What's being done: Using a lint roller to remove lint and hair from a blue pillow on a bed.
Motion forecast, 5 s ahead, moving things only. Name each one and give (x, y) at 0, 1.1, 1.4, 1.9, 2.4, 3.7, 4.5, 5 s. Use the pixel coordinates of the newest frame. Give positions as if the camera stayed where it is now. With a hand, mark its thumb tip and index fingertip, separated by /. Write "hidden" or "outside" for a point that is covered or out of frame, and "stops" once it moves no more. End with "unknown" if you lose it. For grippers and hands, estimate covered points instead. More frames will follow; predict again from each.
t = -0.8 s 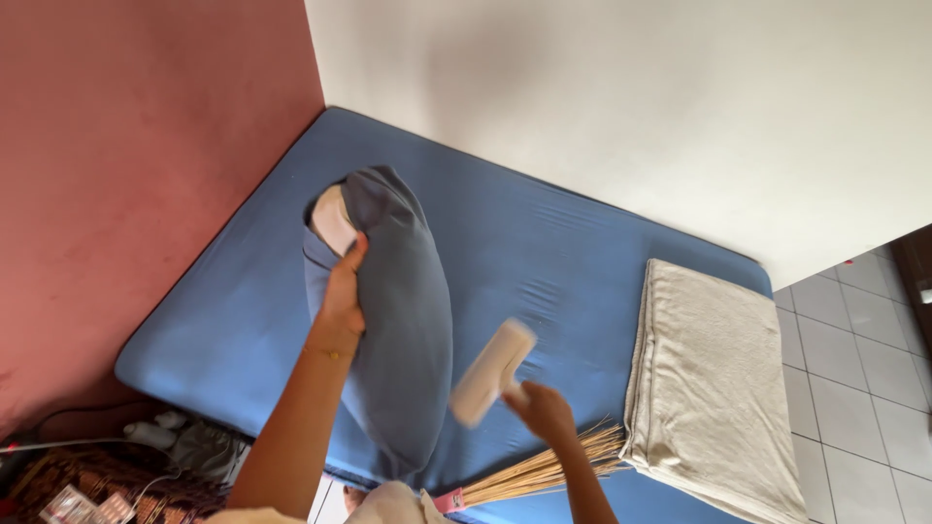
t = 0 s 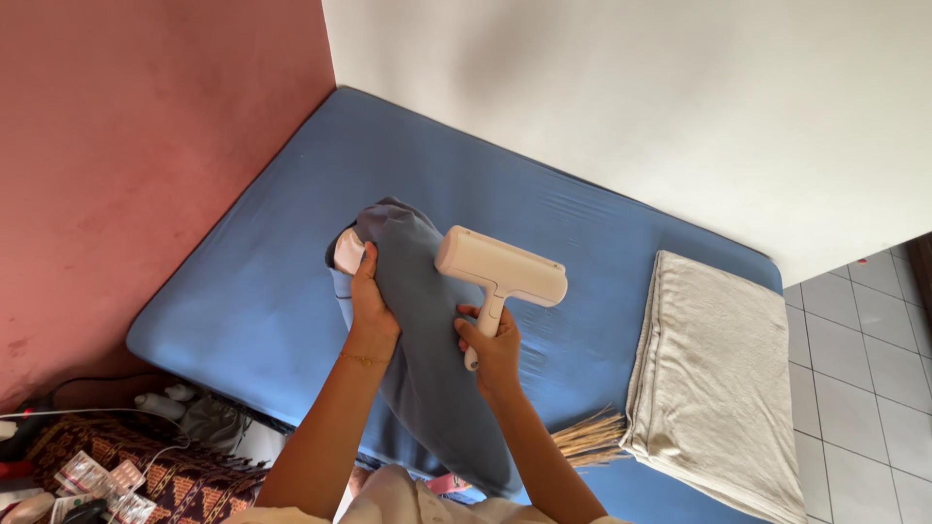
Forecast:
blue pillow: (419, 342) (419, 353) (446, 359) (461, 359) (471, 364) (373, 249) (305, 266) (297, 119)
white lint roller: (499, 274) (519, 312) (550, 317) (580, 321) (588, 329) (541, 183) (453, 180) (430, 41)
left hand: (375, 230)/(399, 240) (472, 306)/(468, 299) (509, 344)/(515, 342) (528, 379)/(528, 380) (507, 349)/(511, 347) (257, 163)/(252, 163) (114, 129)/(106, 137) outside
right hand: (456, 320)/(471, 313) (484, 322)/(489, 339) (509, 338)/(526, 342) (556, 348)/(557, 352) (558, 383)/(565, 368) (480, 237)/(497, 223) (414, 236)/(428, 222) (385, 108)/(397, 93)

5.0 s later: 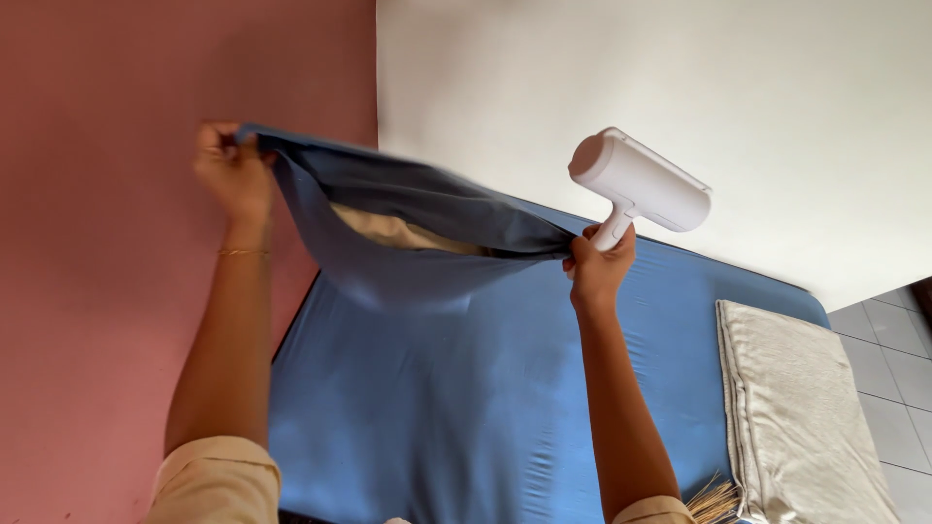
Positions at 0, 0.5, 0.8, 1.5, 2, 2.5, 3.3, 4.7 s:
blue pillow: (408, 226) (371, 301) stops
white lint roller: (638, 186) (465, 382) (469, 393) (511, 424) (418, 313) (381, 302) (439, 289) (477, 328)
left hand: (248, 139)/(241, 136) (258, 424)/(263, 402) (309, 426)/(317, 425) (368, 417)/(364, 410) (392, 369)/(359, 334) (400, 371)/(356, 350) (386, 372)/(337, 345) (444, 424)/(439, 427)
right hand: (578, 247)/(594, 233) (456, 416)/(458, 409) (459, 427)/(464, 422) (504, 449)/(508, 449) (422, 340)/(423, 336) (391, 316)/(391, 313) (452, 302)/(454, 300) (480, 344)/(484, 337)

